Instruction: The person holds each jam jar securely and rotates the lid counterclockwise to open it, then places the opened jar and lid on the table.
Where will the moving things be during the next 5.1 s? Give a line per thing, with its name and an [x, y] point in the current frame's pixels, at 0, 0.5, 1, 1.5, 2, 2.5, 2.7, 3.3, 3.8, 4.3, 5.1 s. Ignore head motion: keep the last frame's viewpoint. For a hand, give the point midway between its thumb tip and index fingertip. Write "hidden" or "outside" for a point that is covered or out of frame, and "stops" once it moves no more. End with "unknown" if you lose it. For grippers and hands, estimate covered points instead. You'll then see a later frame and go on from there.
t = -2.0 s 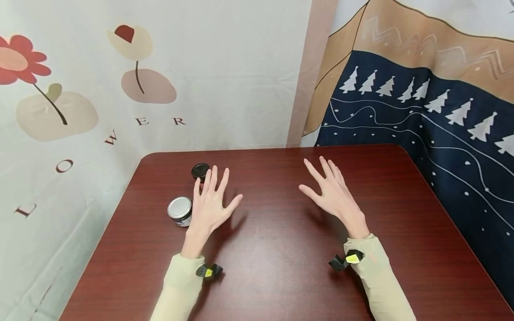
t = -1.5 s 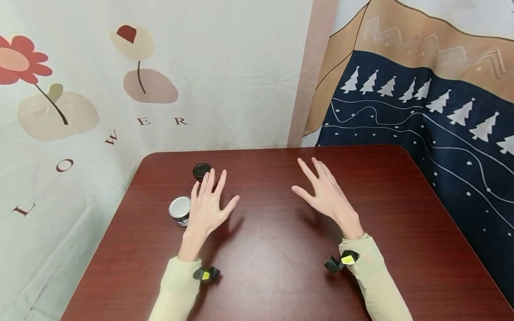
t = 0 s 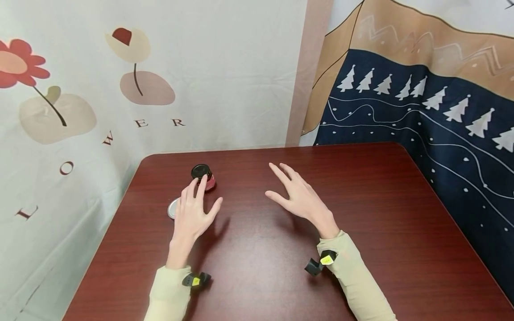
glass jam jar with blue label: [182, 215] [182, 215] [182, 215] [182, 215] [188, 211] [187, 213] [188, 213] [192, 213] stops
silver jar lid: [175, 210] [175, 210] [175, 210] [175, 210] [184, 206] [183, 207] [184, 207] [188, 207] stops
left hand: [206, 188] [198, 188] [191, 193] [184, 194] [179, 197] [179, 201] [179, 202] [185, 207] [186, 210] stops
right hand: [262, 178] [252, 182] [246, 186] [242, 185] [236, 187] [230, 190] [228, 192] [216, 196] [203, 201] [194, 202] [182, 210]

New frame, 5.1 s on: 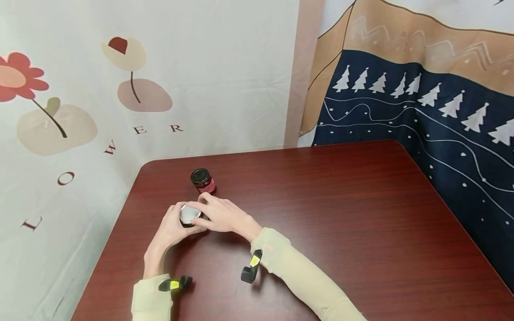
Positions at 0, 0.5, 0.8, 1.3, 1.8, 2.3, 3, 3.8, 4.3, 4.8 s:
glass jam jar with blue label: [193, 218] [192, 218] [192, 217] [193, 218] [193, 217] [194, 218] [198, 216] [205, 211] [212, 210] [215, 209]
silver jar lid: [190, 213] [189, 212] [189, 212] [189, 212] [191, 213] [191, 213] [195, 212] [203, 207] [211, 205] [214, 204]
left hand: [188, 217] [188, 217] [188, 217] [187, 218] [188, 219] [189, 221] [193, 219] [199, 218] [208, 214] [210, 214]
right hand: [182, 215] [182, 215] [182, 215] [184, 212] [184, 217] [185, 218] [189, 216] [195, 211] [203, 209] [207, 208]

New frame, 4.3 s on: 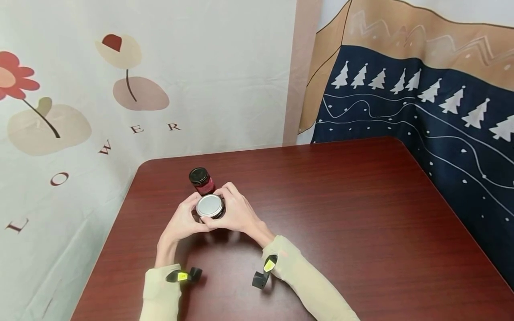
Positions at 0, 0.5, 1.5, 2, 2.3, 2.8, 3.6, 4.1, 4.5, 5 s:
glass jam jar with blue label: [210, 210] [214, 209] [227, 206] [234, 204] [237, 202] [244, 200] [254, 196] [262, 194] [269, 193] [274, 192]
silver jar lid: [209, 205] [212, 204] [226, 200] [234, 199] [237, 197] [243, 195] [254, 191] [263, 189] [270, 188] [274, 186]
left hand: [206, 215] [209, 214] [221, 213] [228, 211] [233, 210] [238, 208] [249, 203] [257, 201] [265, 199] [269, 198]
right hand: [201, 210] [205, 209] [218, 204] [226, 202] [229, 201] [235, 199] [246, 195] [254, 192] [262, 191] [266, 189]

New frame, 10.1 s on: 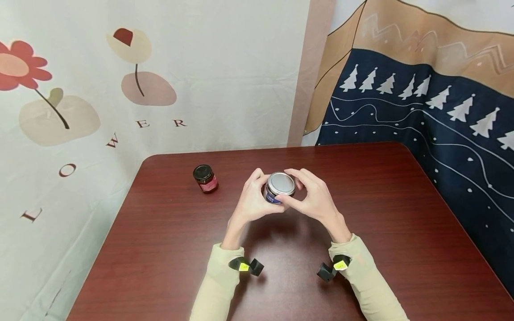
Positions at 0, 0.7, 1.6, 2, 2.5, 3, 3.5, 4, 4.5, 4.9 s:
silver jar lid: [281, 183] [280, 185] [280, 190] [279, 192] [280, 186] [281, 186] [281, 189] [281, 193] [280, 192] [281, 187]
left hand: [276, 195] [277, 198] [277, 206] [276, 208] [278, 200] [278, 200] [275, 206] [276, 210] [277, 209] [279, 202]

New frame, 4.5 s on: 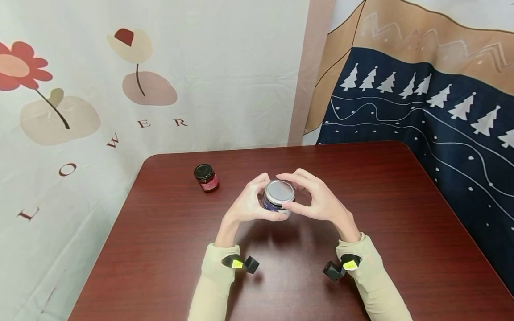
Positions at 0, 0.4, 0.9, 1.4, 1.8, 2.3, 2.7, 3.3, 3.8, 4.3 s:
silver jar lid: [279, 191] [281, 185] [284, 186] [285, 189] [285, 190] [285, 191] [285, 193] [286, 189] [290, 185] [292, 179]
right hand: [274, 192] [276, 187] [274, 190] [274, 192] [274, 193] [274, 194] [273, 195] [275, 192] [280, 186] [285, 181]

